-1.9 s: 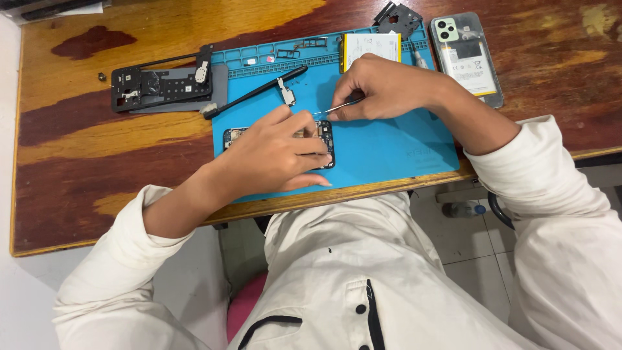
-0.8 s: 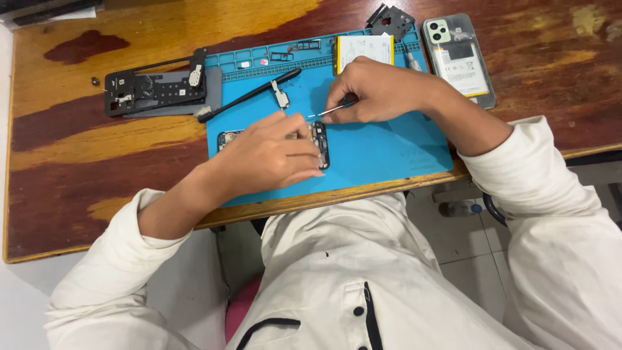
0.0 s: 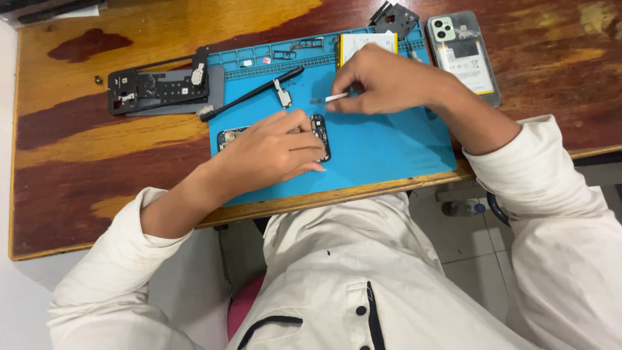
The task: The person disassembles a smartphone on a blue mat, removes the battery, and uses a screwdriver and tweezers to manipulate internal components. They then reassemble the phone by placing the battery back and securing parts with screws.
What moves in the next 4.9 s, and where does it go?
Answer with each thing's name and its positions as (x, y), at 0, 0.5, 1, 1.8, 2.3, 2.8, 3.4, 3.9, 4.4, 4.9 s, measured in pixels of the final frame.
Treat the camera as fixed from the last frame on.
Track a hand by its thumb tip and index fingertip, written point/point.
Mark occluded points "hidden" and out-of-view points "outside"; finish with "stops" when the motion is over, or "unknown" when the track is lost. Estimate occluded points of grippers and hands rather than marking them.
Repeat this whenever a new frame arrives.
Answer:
thin metal pry tool: (338, 96) (338, 93) (337, 90) (343, 91) (341, 89) (340, 88) (341, 91) (343, 148) (335, 160) (324, 173)
small silver speaker module: (283, 93) (283, 93) (283, 97) (316, 139) (316, 142) (317, 145) (316, 141) (314, 143) stops
left hand: (321, 179)/(319, 160) (258, 104)/(253, 81) (287, 115)/(273, 83) (324, 162)/(319, 133) (319, 165)/(317, 134) (313, 189)/(316, 157) (314, 195)/(319, 159) (303, 184)/(313, 156) (307, 190)/(309, 161) (300, 184)/(304, 155)
right hand: (337, 110)/(338, 104) (340, 69)/(338, 50) (316, 103)/(310, 83) (319, 100)/(317, 85) (318, 99)/(317, 88) (318, 99)/(317, 88) (319, 102)/(320, 91) (340, 169)/(335, 158) (335, 184)/(333, 162) (319, 196)/(338, 165)

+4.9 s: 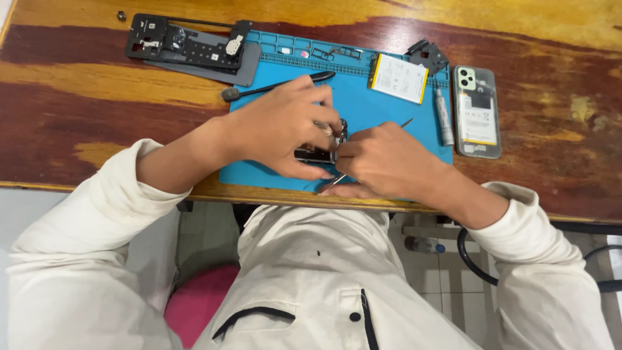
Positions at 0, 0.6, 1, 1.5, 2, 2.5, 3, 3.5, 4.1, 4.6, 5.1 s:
thin metal pry tool: (342, 176) (359, 166) (359, 160) (379, 105) (384, 91) (375, 107) (384, 110) stops
left hand: (320, 180)/(330, 154) (322, 177)/(332, 143) (324, 176)/(334, 144) (324, 167)/(335, 141) (287, 106)/(283, 87) (280, 113)/(296, 64) (283, 160)/(306, 85) (281, 163)/(304, 87) (283, 161)/(304, 88) (291, 156)/(305, 86) (296, 99)/(300, 65)
right hand: (332, 196)/(357, 172) (348, 195)/(355, 166) (345, 181)/(374, 166) (369, 120)/(372, 105) (377, 100)/(371, 86) (344, 129)/(340, 106) (328, 181)/(320, 166) (329, 170)/(318, 138) (335, 188)/(328, 167) (333, 183)/(329, 173) (364, 133)/(368, 120)

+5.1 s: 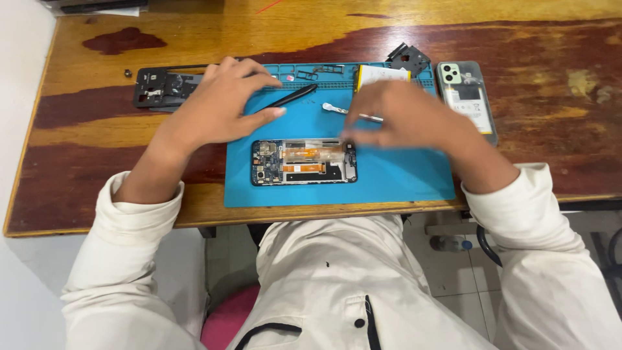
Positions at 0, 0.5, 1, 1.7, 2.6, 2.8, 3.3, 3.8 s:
white battery with yellow edges: (383, 79) (385, 83) (317, 151) (313, 163) (327, 154) (325, 154) stops
left hand: (281, 119)/(281, 87) (290, 181)/(302, 104) (290, 186)/(298, 108) (276, 193)/(294, 134) (296, 185)/(305, 128) (289, 165)/(295, 127) stops
right hand: (349, 140)/(353, 128) (381, 82)/(388, 54) (313, 139)/(310, 136) (314, 179)/(304, 148) (332, 172)/(306, 140) (325, 182)/(307, 154) (323, 187)/(300, 147) (319, 187)/(302, 145)

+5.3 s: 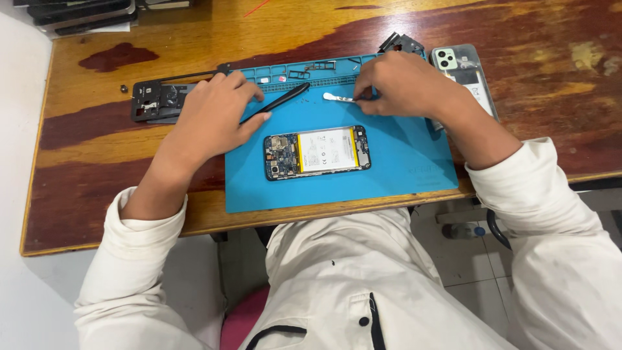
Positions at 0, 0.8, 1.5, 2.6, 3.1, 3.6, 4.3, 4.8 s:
black plastic phone midframe: (164, 99) (164, 99) (164, 99) (175, 96) (227, 62) (314, 112) (315, 152) (313, 151)
small black strip with silver plate: hidden hidden (222, 81) (182, 133) stops
left hand: (266, 117)/(258, 99) (286, 125)/(286, 108) (237, 82)/(226, 64) (182, 129)/(176, 67) (239, 109)/(221, 51) (286, 164)/(293, 88) (285, 189)/(296, 126) (281, 192)/(294, 128)
right hand: (364, 106)/(360, 98) (347, 144)/(381, 122) (343, 130)/(361, 112) (345, 128)/(361, 108) (332, 124)/(328, 59) (343, 138)/(326, 79) (354, 184)/(335, 125) (352, 184)/(331, 126)

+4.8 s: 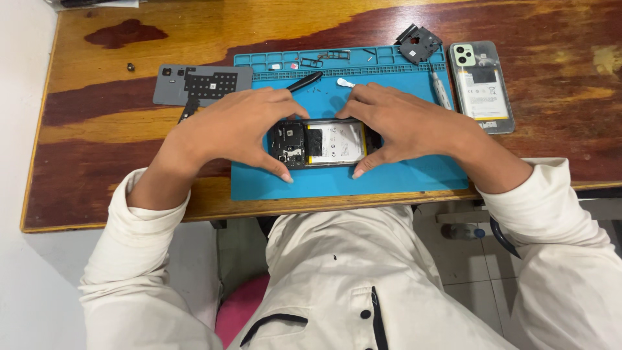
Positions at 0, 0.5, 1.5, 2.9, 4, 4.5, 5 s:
left hand: (287, 182)/(303, 117) (287, 182)/(301, 120) (308, 179)/(316, 125) (314, 178)/(286, 134) (283, 180)/(266, 142) (305, 171)/(292, 114) (343, 137)/(322, 117)
right hand: (360, 178)/(341, 118) (361, 180)/(342, 118) (384, 174)/(337, 118) (384, 171)/(377, 130) (385, 165)/(382, 122) (383, 166)/(371, 109) (381, 169)/(374, 114)

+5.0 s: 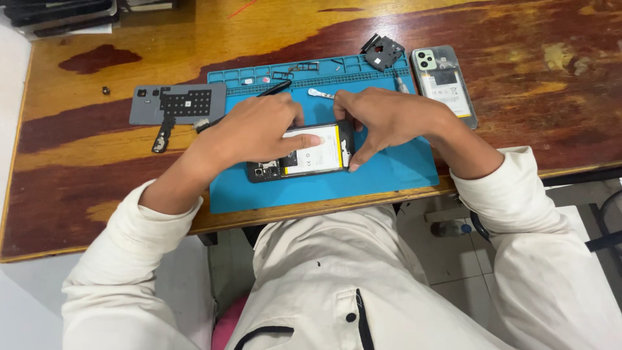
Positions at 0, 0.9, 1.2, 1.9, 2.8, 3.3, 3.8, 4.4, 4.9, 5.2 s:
opened smartphone body: (299, 152) (312, 123) (310, 119) (311, 73) (304, 83) (306, 160) stops
white battery with yellow edges: (314, 151) (322, 115) (320, 112) (320, 70) (317, 86) (311, 158) (303, 157) stops
black plastic phone midframe: (299, 152) (312, 123) (310, 119) (311, 73) (304, 83) (302, 160) (297, 157) (300, 159) (307, 157) (307, 157)
left hand: (315, 144)/(295, 125) (309, 85)/(289, 115) (303, 80)/(296, 110) (238, 44)/(269, 85) (247, 48)/(260, 77) (279, 126)/(277, 91) (278, 196)/(278, 139) (280, 198)/(273, 149) (225, 87)/(210, 74) (234, 119)/(229, 104)
right hand: (355, 172)/(345, 119) (332, 59)/(342, 95) (333, 54)/(341, 97) (369, 22)/(349, 63) (321, 126)/(333, 27) (310, 196)/(295, 130) (299, 189)/(294, 131) (301, 193)/(294, 138) (352, 184)/(326, 130) (345, 112)/(350, 96)

